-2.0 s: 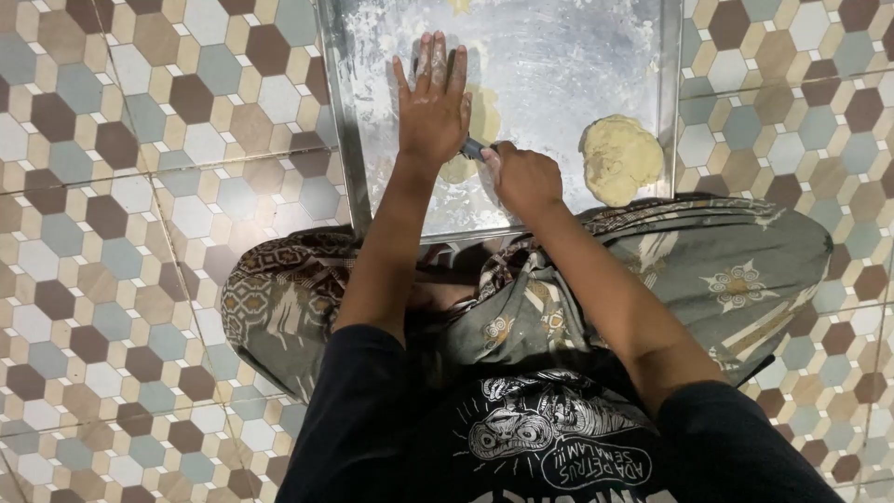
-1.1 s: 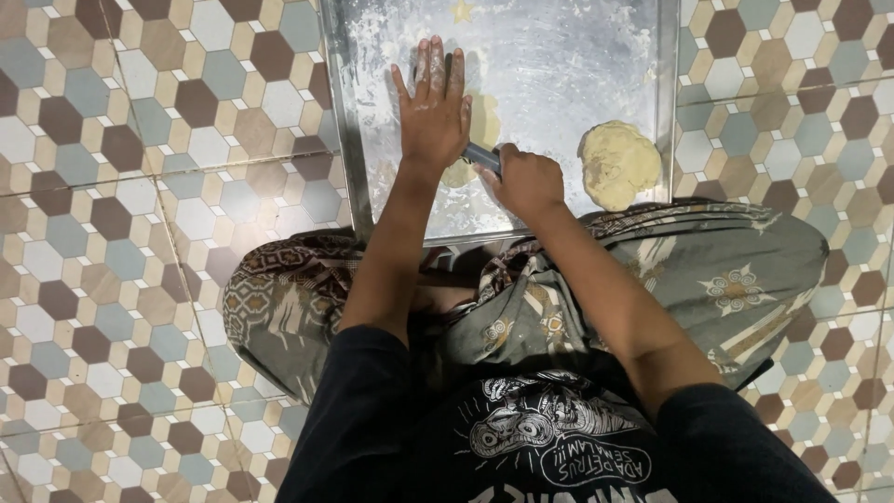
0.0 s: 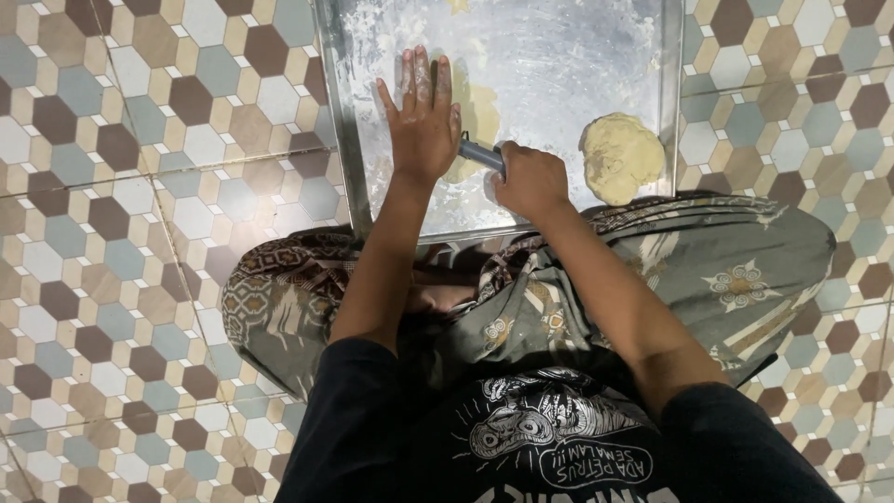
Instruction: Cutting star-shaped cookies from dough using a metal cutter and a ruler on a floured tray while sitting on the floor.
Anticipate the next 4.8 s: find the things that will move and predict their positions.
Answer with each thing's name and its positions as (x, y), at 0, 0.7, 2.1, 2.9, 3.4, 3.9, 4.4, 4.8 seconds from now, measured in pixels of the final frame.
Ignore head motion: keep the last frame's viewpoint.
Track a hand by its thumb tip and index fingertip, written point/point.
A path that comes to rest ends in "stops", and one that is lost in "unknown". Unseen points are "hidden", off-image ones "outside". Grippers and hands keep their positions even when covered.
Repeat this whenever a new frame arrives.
gray plastic pipe roller: (471, 149) (472, 148) (570, 98) (554, 99) (548, 101) (543, 101) stops
metal star cookie cutter: (464, 142) (464, 142) (464, 142) (466, 146) (462, 139) (434, 121) (441, 129) (438, 128)
left hand: (456, 107)/(442, 58) (460, 96)/(447, 51) (458, 155)/(446, 118) (453, 162)/(452, 140) (454, 155)/(455, 133) (431, 135)/(425, 112) (432, 143)/(433, 118) (426, 146)/(425, 119)
right hand: (501, 177)/(510, 160) (502, 175)/(508, 154) (562, 173)/(559, 166) (545, 168)/(548, 168) (540, 171)/(543, 171) stops

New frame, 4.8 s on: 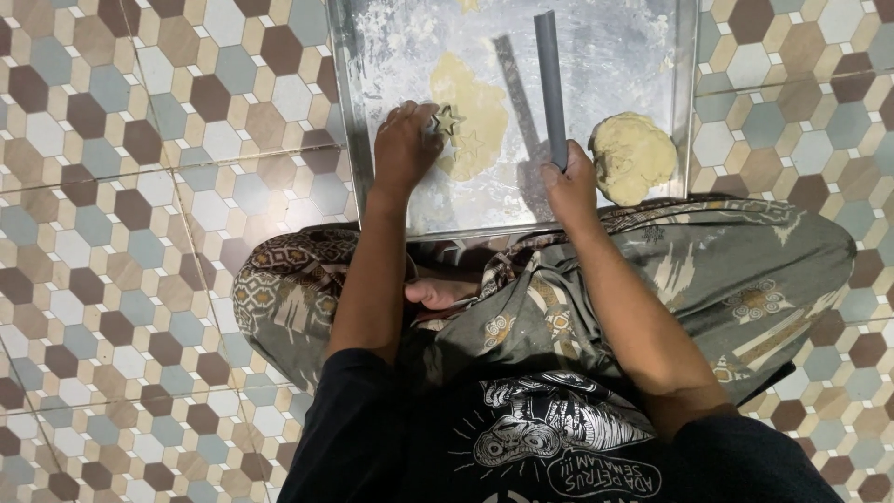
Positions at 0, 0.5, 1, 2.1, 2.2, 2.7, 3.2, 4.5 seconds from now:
gray plastic pipe roller: (552, 94) (550, 95) (548, 96) (545, 96) (544, 95) (548, 96) (556, 84) (535, 68)
right hand: (546, 167)/(550, 170) (543, 169)/(551, 172) (542, 168)/(549, 171) (542, 169)/(548, 171) (542, 169)/(548, 171) (543, 169)/(549, 171) (547, 161)/(553, 162) (532, 135)/(536, 145)

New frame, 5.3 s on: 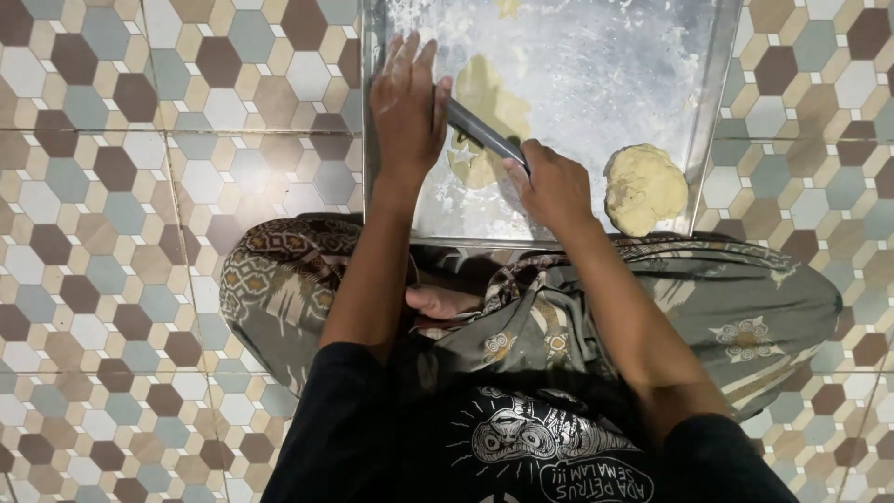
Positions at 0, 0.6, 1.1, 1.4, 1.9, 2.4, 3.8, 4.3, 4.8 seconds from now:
left hand: (447, 77)/(432, 46) (473, 87)/(460, 49) (481, 77)/(470, 35) (478, 79)/(468, 34) (470, 96)/(458, 50) (485, 71)/(474, 24) (487, 69)/(476, 20) (473, 93)/(456, 47) (482, 77)/(467, 35)
right hand: (510, 163)/(526, 151) (503, 154)/(515, 140) (510, 143)/(524, 160) (507, 150)/(518, 147) (501, 162)/(517, 146) (519, 134)/(536, 165) (521, 136)/(527, 165) (506, 154)/(529, 145) (523, 138)/(530, 162)

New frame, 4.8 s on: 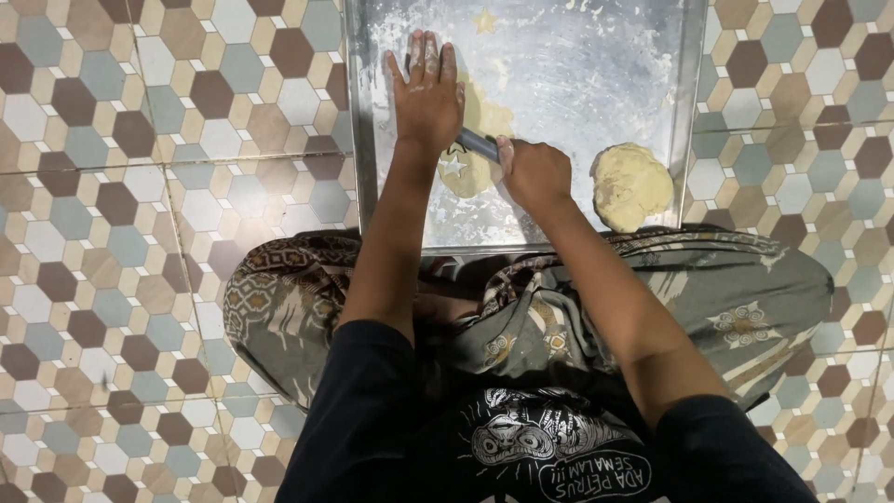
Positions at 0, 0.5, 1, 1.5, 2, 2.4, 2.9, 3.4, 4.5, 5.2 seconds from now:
gray plastic pipe roller: (475, 142) (472, 145) (471, 146) (473, 141) (471, 149) (502, 110) (549, 115) (539, 128) (555, 119) (544, 117)
left hand: (461, 85)/(443, 45) (453, 97)/(437, 53) (454, 96)/(438, 56) (459, 82)/(446, 36) (451, 108)/(434, 66) (345, 141)/(315, 79) (356, 192)/(318, 159) (327, 167)/(308, 133) (445, 148)/(437, 108) (449, 150)/(442, 129)
right hand: (504, 141)/(514, 163) (498, 150)/(513, 153) (502, 146)/(515, 162) (503, 142)/(515, 160) (490, 163)/(512, 151) (541, 152)/(553, 165) (579, 165)/(567, 195) (562, 180)/(558, 202) stops

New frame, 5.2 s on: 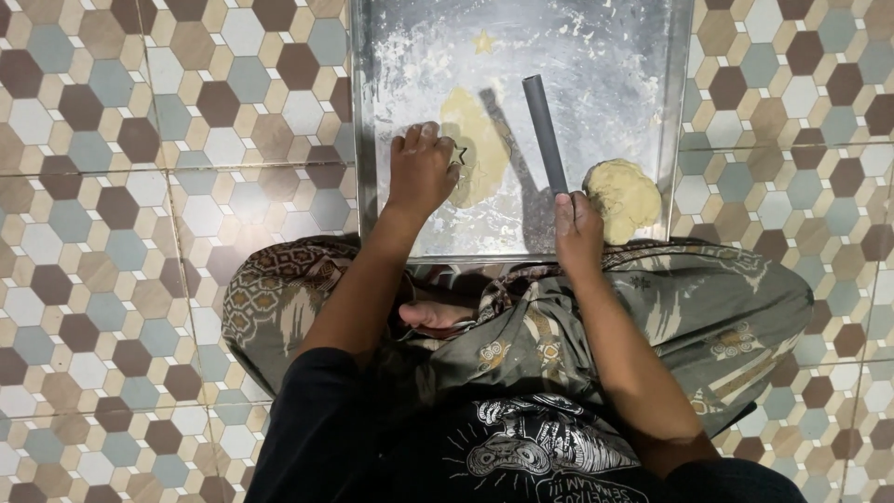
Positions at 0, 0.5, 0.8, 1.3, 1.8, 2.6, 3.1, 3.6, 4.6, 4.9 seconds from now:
metal star cookie cutter: (453, 155) (454, 154) (455, 151) (452, 146) (427, 132) (475, 149) stops
left hand: (454, 169)/(447, 149) (450, 168)/(445, 153) (452, 167)/(446, 150) (453, 163)/(446, 147) (426, 146)/(419, 143) (472, 162)/(470, 131) unknown

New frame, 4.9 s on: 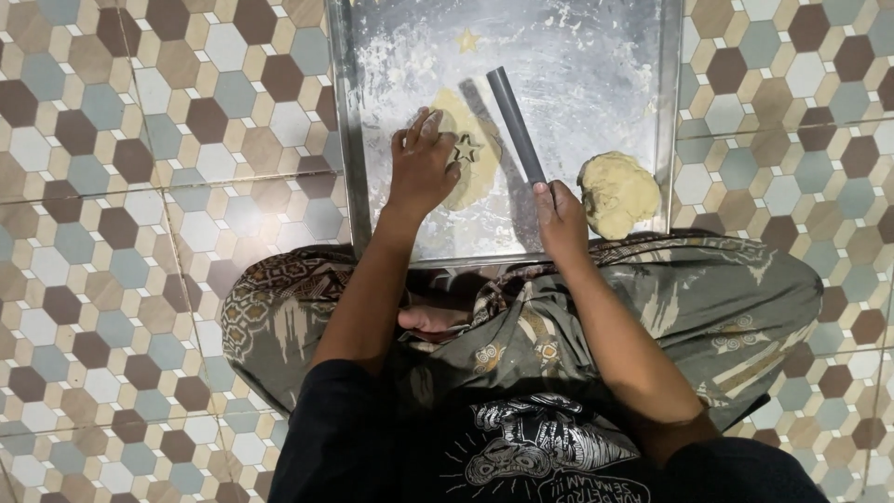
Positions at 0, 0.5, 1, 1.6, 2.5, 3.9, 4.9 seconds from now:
gray plastic pipe roller: (520, 130) (521, 127) (519, 128) (518, 130) (489, 144) (481, 164) (477, 165)
left hand: (456, 168)/(453, 141) (461, 166)/(454, 145) (463, 166)/(455, 143) (461, 169)/(454, 140) (422, 123)/(422, 91) (484, 103)/(472, 68) (476, 105)/(468, 65)
right hand: (543, 184)/(542, 210) (545, 182)/(544, 208) (545, 183)/(545, 209) (543, 183)/(543, 209) (515, 187)/(527, 192) (501, 190)/(516, 192) (497, 194)/(517, 190)

